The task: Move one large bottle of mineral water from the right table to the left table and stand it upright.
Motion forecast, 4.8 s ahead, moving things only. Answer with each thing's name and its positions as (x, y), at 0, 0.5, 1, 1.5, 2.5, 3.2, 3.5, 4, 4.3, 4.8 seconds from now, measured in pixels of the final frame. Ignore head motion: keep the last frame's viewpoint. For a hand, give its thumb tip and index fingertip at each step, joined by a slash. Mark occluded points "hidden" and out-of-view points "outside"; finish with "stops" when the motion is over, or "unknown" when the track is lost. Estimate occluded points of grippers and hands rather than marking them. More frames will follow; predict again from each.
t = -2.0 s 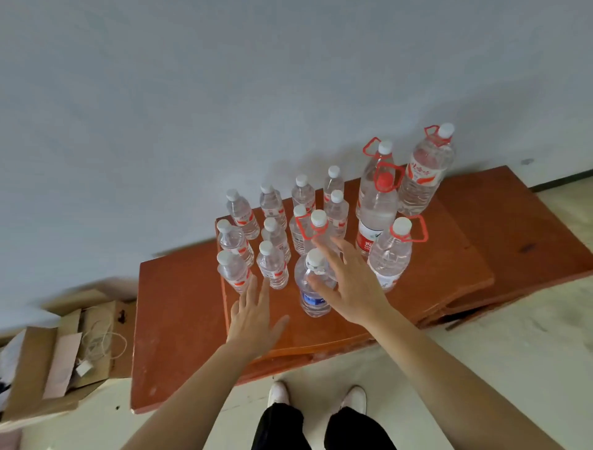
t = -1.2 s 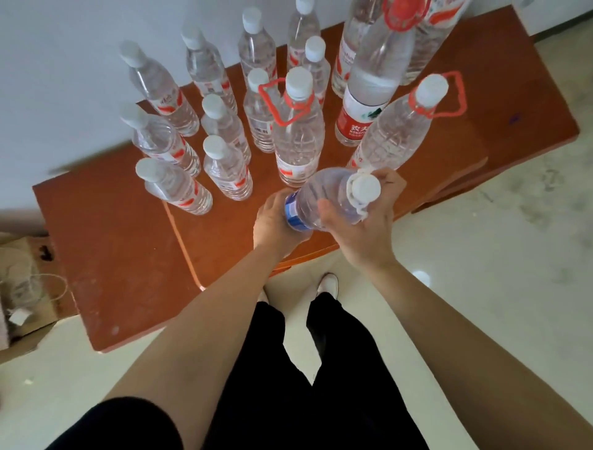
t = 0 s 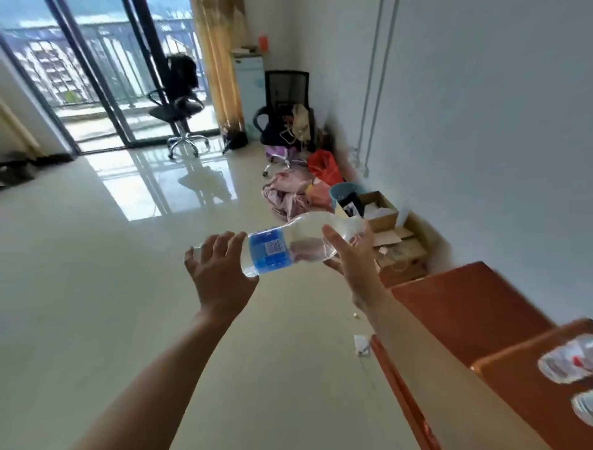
large water bottle with blue label: (283, 248) outside outside outside outside outside outside outside outside outside
left hand: (252, 275)/(243, 242) outside outside outside outside outside outside outside outside outside
right hand: (319, 226)/(356, 212) outside outside outside outside outside outside outside outside outside

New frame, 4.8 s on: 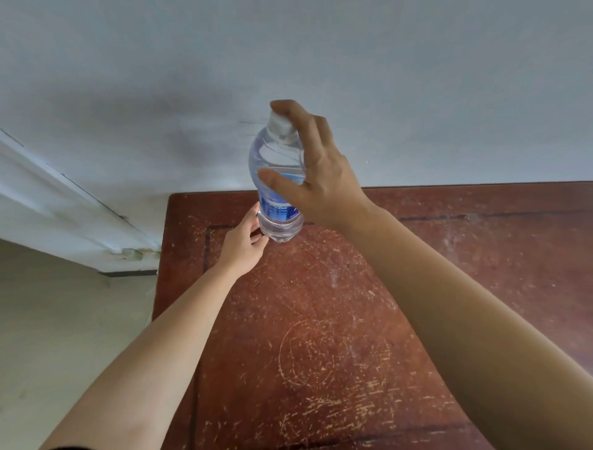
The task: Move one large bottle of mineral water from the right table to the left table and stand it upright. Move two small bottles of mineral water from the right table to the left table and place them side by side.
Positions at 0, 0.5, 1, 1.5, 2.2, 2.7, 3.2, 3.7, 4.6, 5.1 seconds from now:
large water bottle with blue label: (279, 184) (282, 186) (293, 237) stops
left hand: (270, 235)/(259, 203) (248, 256)/(241, 230) unknown
right hand: (269, 168)/(282, 108) (270, 179)/(289, 108) (207, 197)/(201, 38) unknown

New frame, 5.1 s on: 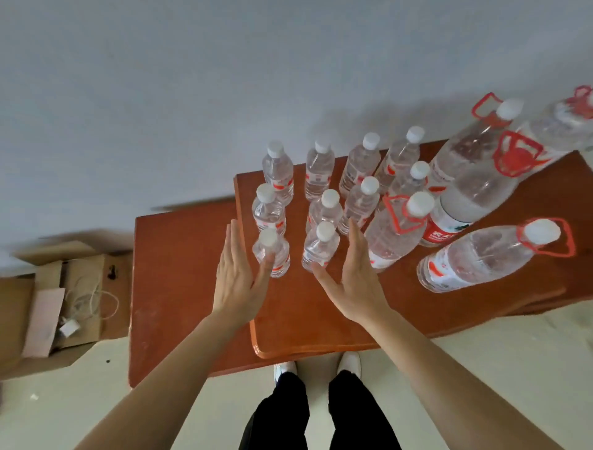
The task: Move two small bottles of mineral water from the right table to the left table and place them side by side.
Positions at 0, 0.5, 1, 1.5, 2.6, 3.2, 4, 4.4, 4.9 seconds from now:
small water bottle with red label: (272, 253) (270, 248) (251, 247) outside hidden hidden hidden hidden hidden
small water bottle with red label: (320, 247) (323, 244) (334, 244) (273, 111) hidden hidden hidden hidden hidden
left hand: (272, 250)/(235, 217) (287, 258)/(247, 238) (265, 260)/(222, 218) (28, 254)/outside unknown
right hand: (311, 261)/(349, 215) (306, 260)/(341, 228) (321, 259)/(356, 216) (248, 166)/outside unknown

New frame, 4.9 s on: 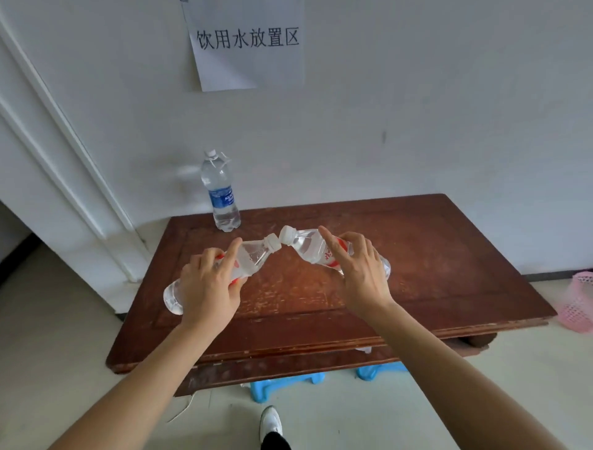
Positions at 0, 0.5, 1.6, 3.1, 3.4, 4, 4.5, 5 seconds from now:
small water bottle with red label: (224, 272) (236, 200) (256, 199) hidden hidden hidden hidden hidden
small water bottle with red label: (334, 252) (297, 197) (291, 194) hidden hidden hidden hidden hidden
left hand: (241, 285)/(234, 242) (246, 210)/(227, 192) (258, 205)/(247, 192) unknown
right hand: (325, 271)/(325, 226) (290, 208)/(304, 184) (289, 201)/(300, 188) outside unknown

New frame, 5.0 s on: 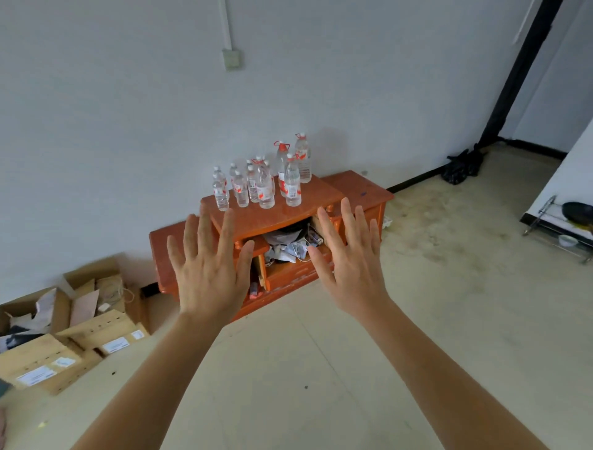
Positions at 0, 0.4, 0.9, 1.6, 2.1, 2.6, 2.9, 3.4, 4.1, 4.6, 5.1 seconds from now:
small water bottle with red label: (221, 192) (221, 192) (221, 192) (221, 192) (221, 192) (219, 197) (216, 206) (169, 123) (97, 170) outside hidden
small water bottle with red label: (240, 188) (240, 188) (240, 188) (240, 188) (240, 188) (244, 189) (244, 194) (203, 119) (116, 131) outside hidden
left hand: (247, 243)/(227, 213) (264, 180)/(251, 161) (226, 154)/(210, 145) (215, 175)/(203, 171) (228, 188)/(210, 185) (227, 197)/(212, 195) (222, 207)/(209, 205) (174, 130)/(156, 117) (102, 183)/(82, 148) outside/(17, 446) unknown
right hand: (313, 246)/(324, 209) (303, 178)/(310, 159) (255, 155)/(260, 134) (233, 178)/(241, 164) (237, 194)/(250, 182) (240, 196)/(250, 184) (240, 200)/(250, 188) (204, 127)/(210, 111) (128, 145)/(122, 112) (21, 319)/outside unknown

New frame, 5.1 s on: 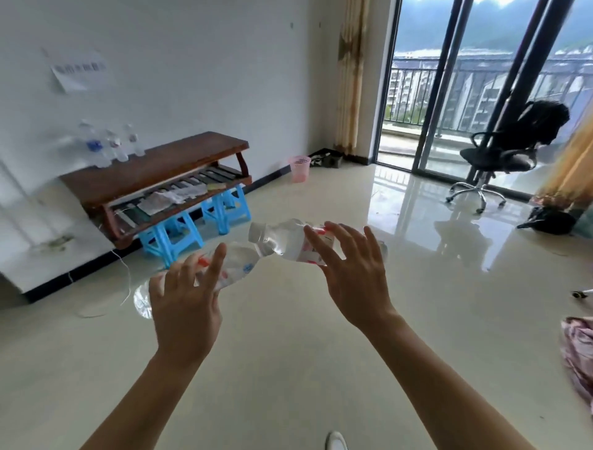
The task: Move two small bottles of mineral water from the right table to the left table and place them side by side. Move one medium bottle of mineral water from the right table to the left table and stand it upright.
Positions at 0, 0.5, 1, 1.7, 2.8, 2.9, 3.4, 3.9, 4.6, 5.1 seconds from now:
small water bottle with red label: (204, 274) (178, 171) (134, 143) (124, 114) (99, 139) stops
small water bottle with red label: (315, 244) (246, 145) (185, 123) (163, 105) (126, 134) (126, 137) (121, 147) stops
left hand: (215, 286)/(214, 243) (184, 185)/(182, 151) (140, 157)/(134, 130) (129, 125)/(120, 106) (107, 146)/(90, 137) (105, 148)/(89, 141) (103, 153)/(86, 146) (103, 152)/(86, 147) (67, 116)/(56, 113) (47, 122)/(24, 114)
right hand: (322, 260)/(315, 222) (252, 163)/(243, 132) (194, 140)/(181, 114) (169, 114)/(160, 97) (130, 140)/(130, 131) (128, 141)/(130, 135) (122, 150)/(125, 144) (123, 149)/(127, 142) (99, 116)/(97, 109) (55, 122)/(44, 112)

